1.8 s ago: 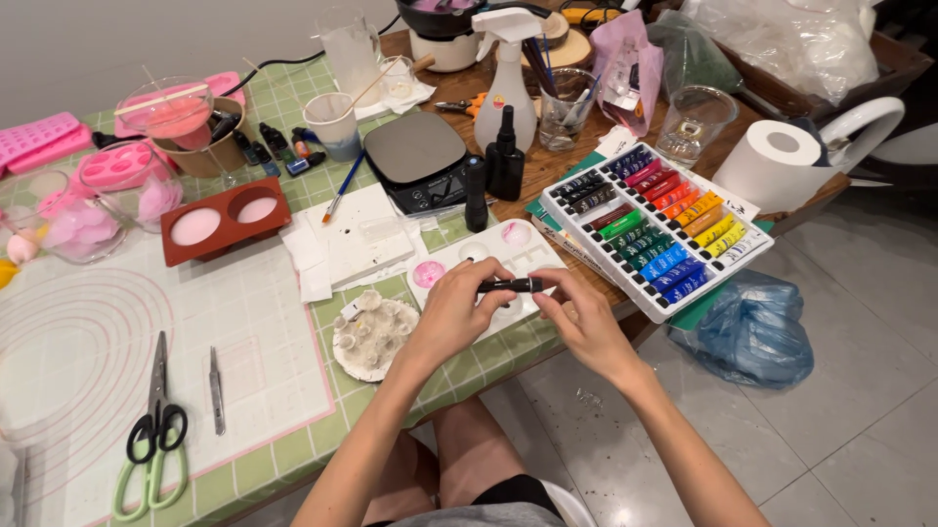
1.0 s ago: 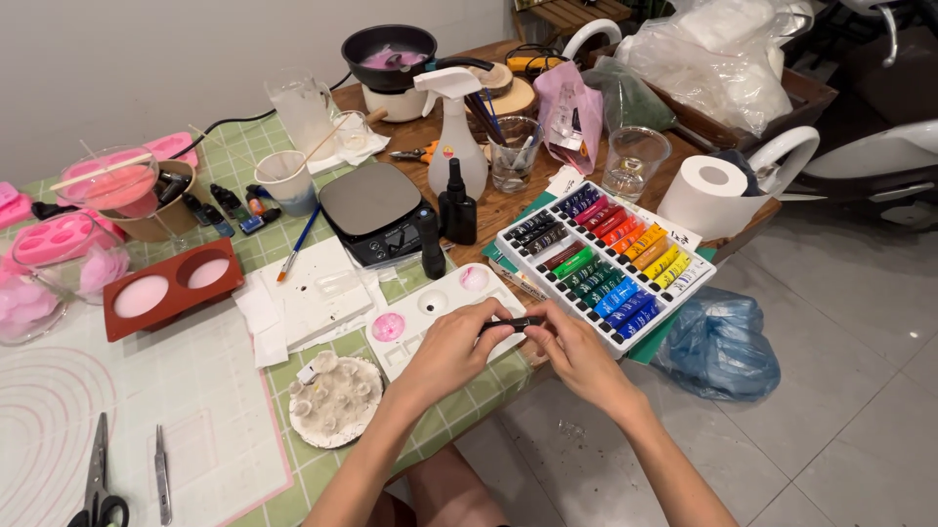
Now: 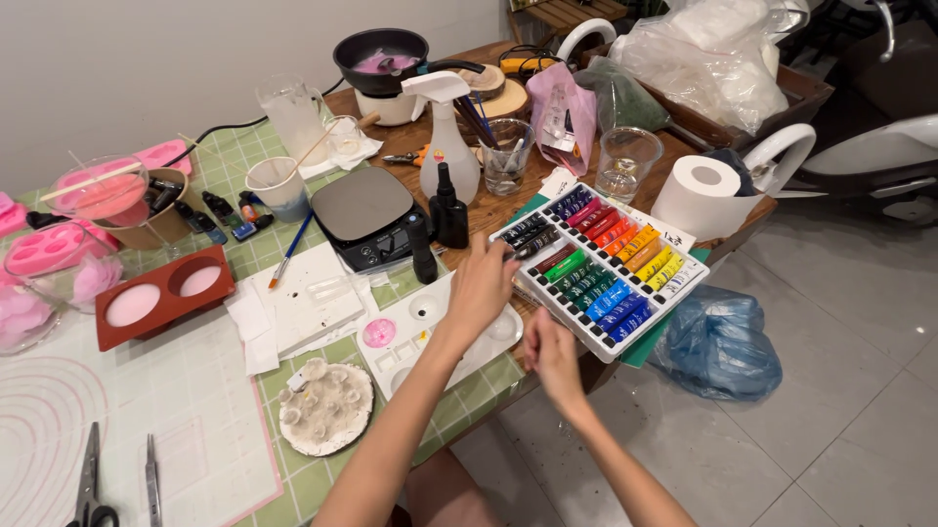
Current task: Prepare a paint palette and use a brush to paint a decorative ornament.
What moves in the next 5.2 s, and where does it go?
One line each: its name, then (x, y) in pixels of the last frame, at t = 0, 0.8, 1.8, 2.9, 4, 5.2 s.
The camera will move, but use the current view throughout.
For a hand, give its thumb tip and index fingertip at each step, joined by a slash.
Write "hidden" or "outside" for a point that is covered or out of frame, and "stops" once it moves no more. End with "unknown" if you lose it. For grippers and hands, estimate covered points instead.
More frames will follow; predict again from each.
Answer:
dark paint tube: (525, 249) (550, 233) stops
blue-handled flat paintbrush: hidden hidden (486, 93) (495, 102) (486, 122) (507, 155)
white toilet paper roll: (699, 198) (699, 198) (699, 198) (699, 198) (699, 198) (745, 196)
left hand: (519, 263)/(510, 252) (504, 158)/(512, 148) (454, 58)/(464, 66) (472, 72)/(478, 83) (470, 88)/(474, 94) (495, 215)/(494, 205)
right hand: (545, 313)/(536, 348) (532, 311)/(526, 339) (524, 310)/(517, 337) (516, 304)/(511, 331) (516, 304)/(512, 331) (779, 182)/(768, 194)

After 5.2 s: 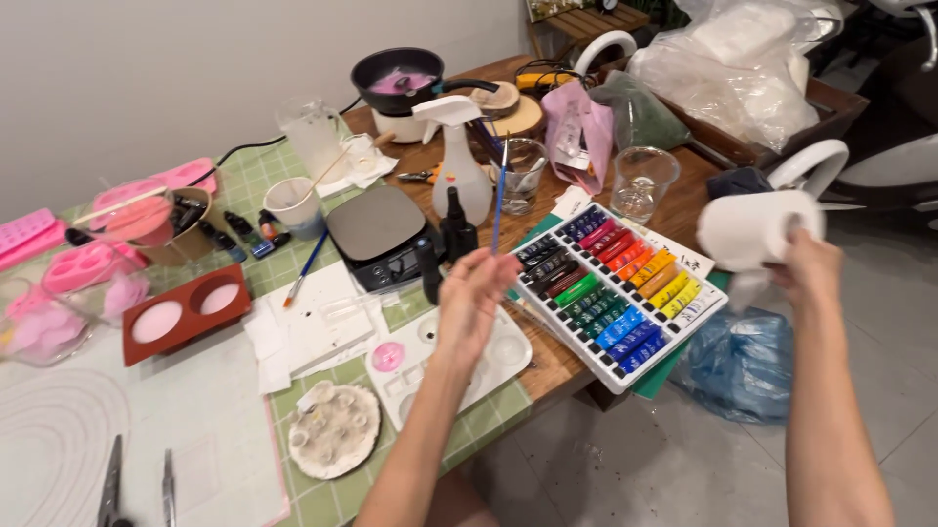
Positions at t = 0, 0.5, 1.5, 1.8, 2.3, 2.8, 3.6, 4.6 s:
blue-handled flat paintbrush: (500, 198) (599, 209) (635, 208) (508, 200) (501, 221) (516, 405) (455, 502) (354, 526)
white toilet paper roll: (759, 230) (752, 318) (722, 244) (734, 222) (708, 225) stops
piece of white tissue: hidden hidden (690, 386) (576, 356) (555, 381) (585, 402) (509, 450) (443, 503)
left hand: (487, 259)/(487, 248) (595, 274)/(608, 284) (657, 287)/(667, 299) (535, 266)/(547, 274) (523, 292)/(536, 298) (474, 450)/(482, 459) outside (348, 526)/(373, 514)
right hand: (796, 217)/(785, 228) (802, 292)/(824, 274) (760, 255)/(777, 210) (750, 216)/(782, 190) (695, 267)/(678, 240) (632, 379)/(635, 346) (534, 422)/(529, 412) (468, 461)/(459, 452)

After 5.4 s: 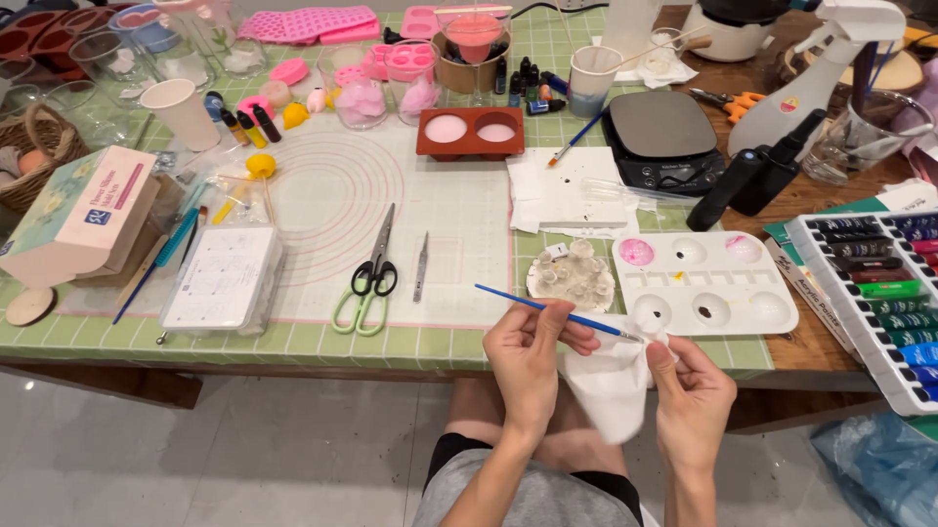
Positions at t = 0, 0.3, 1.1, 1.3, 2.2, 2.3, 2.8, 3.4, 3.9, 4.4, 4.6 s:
blue-handled flat paintbrush: (560, 313) (533, 317) (625, 368) (605, 347) (597, 343) (603, 354) (614, 383) (474, 346) (468, 310) (499, 291) (512, 298)
piece of white tissue: (608, 376) (675, 375) (672, 411) (662, 411) (652, 408) (655, 403) (656, 407) (857, 236) (863, 195) (852, 192) (852, 192)
left hand: (559, 304)/(571, 311) (531, 312)/(547, 315) (637, 363)/(642, 377) (610, 339)/(624, 350) (585, 330)/(599, 340) (596, 340)/(610, 349) (635, 374)/(636, 377) (460, 341)/(477, 340) (452, 301)/(469, 305) (477, 256)/(499, 279) (501, 262)/(513, 291)
right hand: (656, 346)/(655, 336) (754, 354)/(734, 342) (716, 385)/(697, 373) (701, 385)/(684, 373) (706, 383)/(688, 368) (704, 382)/(689, 367) (698, 376)/(685, 365) (931, 216)/(930, 206) (868, 178)/(861, 179) (679, 339)/(666, 310) (637, 348)/(619, 323)

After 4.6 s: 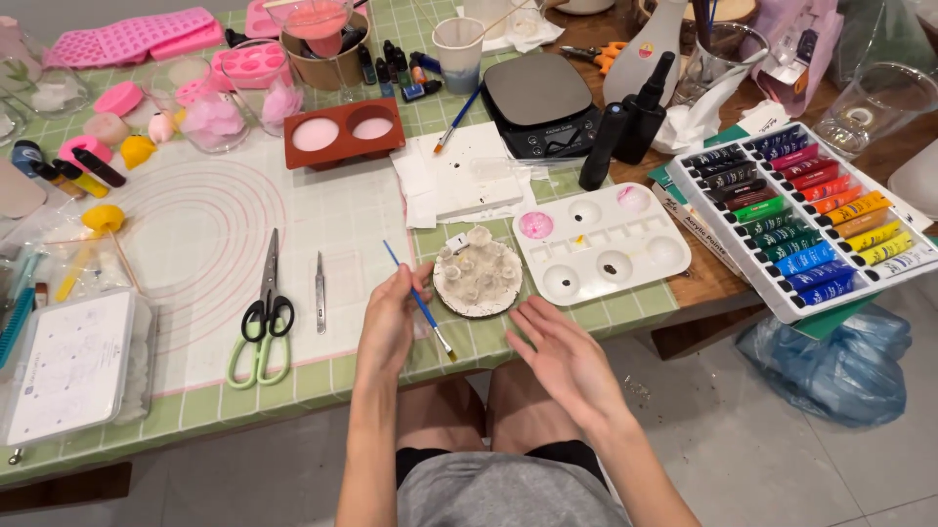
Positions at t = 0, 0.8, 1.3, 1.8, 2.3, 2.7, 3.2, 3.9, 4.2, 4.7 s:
blue-handled flat paintbrush: (419, 300) (415, 289) (410, 295) (525, 305) (586, 235) (596, 258) (581, 257) (670, 469) (690, 490) (696, 485)
white mushroom ornament on a wood slice: (478, 274) (474, 270) (473, 280) (641, 324) (822, 373) (767, 367) (777, 376) (801, 399) stops
left hand: (399, 266)/(419, 293) (398, 254)/(422, 271) (392, 260)/(412, 280) (517, 247)/(528, 288) (590, 225)/(591, 232) (612, 259)/(605, 260) (597, 258)/(596, 258) (646, 506)/(645, 468) outside/(677, 513) (691, 514)/(694, 514)
right hand: (546, 322)/(527, 299) (533, 291)/(513, 284) (520, 274)/(486, 262) (709, 319)/(645, 258) (917, 402)/(825, 307) (855, 375)/(749, 310) (863, 388)/(759, 314) (899, 418)/(790, 321) (907, 429)/(799, 326) (909, 425)/(794, 321)

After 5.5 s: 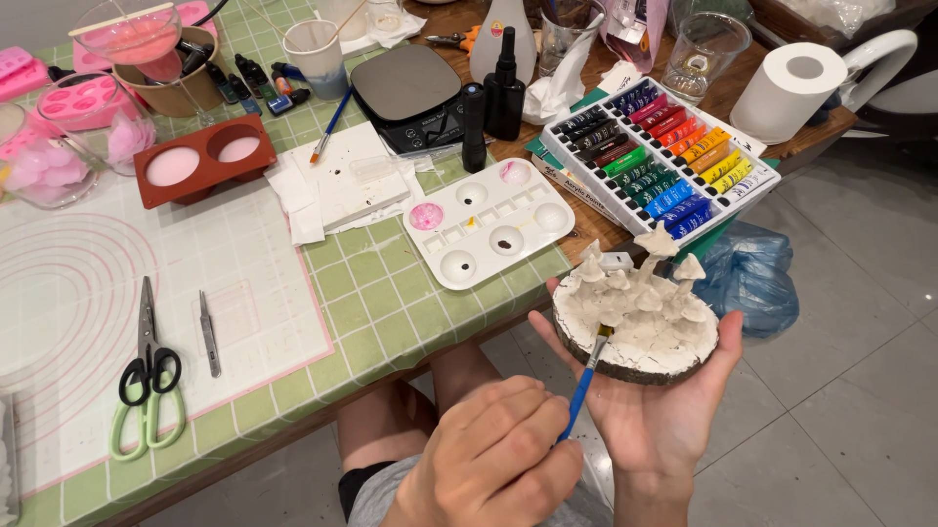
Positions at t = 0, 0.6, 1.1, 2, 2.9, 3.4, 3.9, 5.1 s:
blue-handled flat paintbrush: (569, 420) (569, 411) (490, 333) (453, 348) (488, 367) (491, 370) (471, 363) (333, 355)
white mushroom ornament on a wood slice: (635, 321) (633, 310) (570, 275) (542, 266) (558, 278) (562, 282) (564, 284) (572, 324)
left hand: (567, 441)/(566, 442) (580, 454)/(575, 420) (521, 322)/(516, 311) (484, 324)/(477, 320) (514, 351)/(503, 332) (514, 347)/(504, 331) (505, 349)/(497, 338) (338, 360)/(374, 338)
right hand: (748, 313)/(640, 249) (739, 311)/(644, 246) (649, 271)/(578, 228) (611, 267)/(544, 225) (609, 302)/(561, 247) (605, 313)/(570, 249) (607, 317)/(580, 249) (656, 352)/(576, 246)

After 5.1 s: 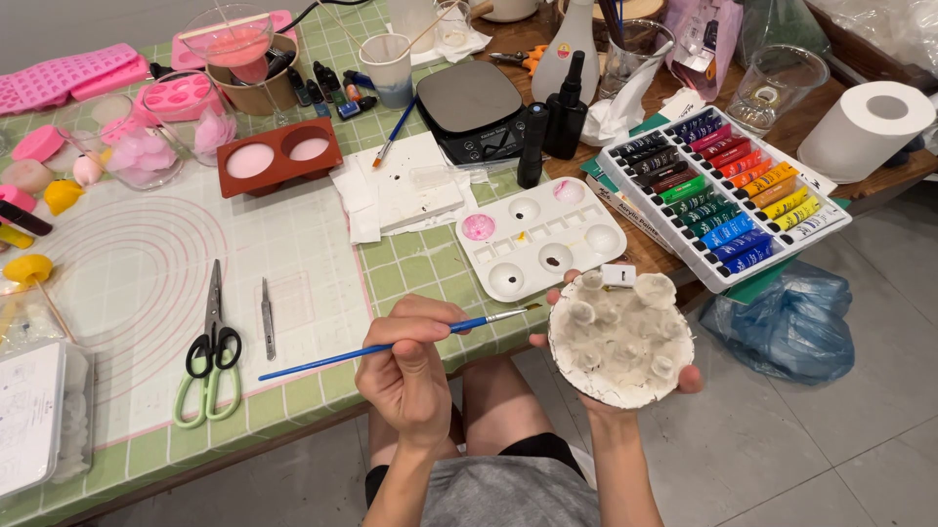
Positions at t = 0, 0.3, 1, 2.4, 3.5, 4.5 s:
blue-handled flat paintbrush: (400, 343) (403, 340) (417, 326) (522, 354) (519, 348) (537, 380)
white mushroom ornament on a wood slice: (620, 343) (620, 339) (606, 325) (605, 300) stops
left hand: (406, 347)/(437, 331) (410, 344)/(440, 329) (430, 324)/(456, 318) (560, 347)/(559, 339) (560, 342)/(558, 337) (573, 362)/(572, 352)
right hand: (707, 380)/(630, 266) (708, 370)/(622, 264) (686, 330)/(597, 265) (678, 298)/(586, 252) (676, 304)/(593, 263) (682, 305)/(605, 261)

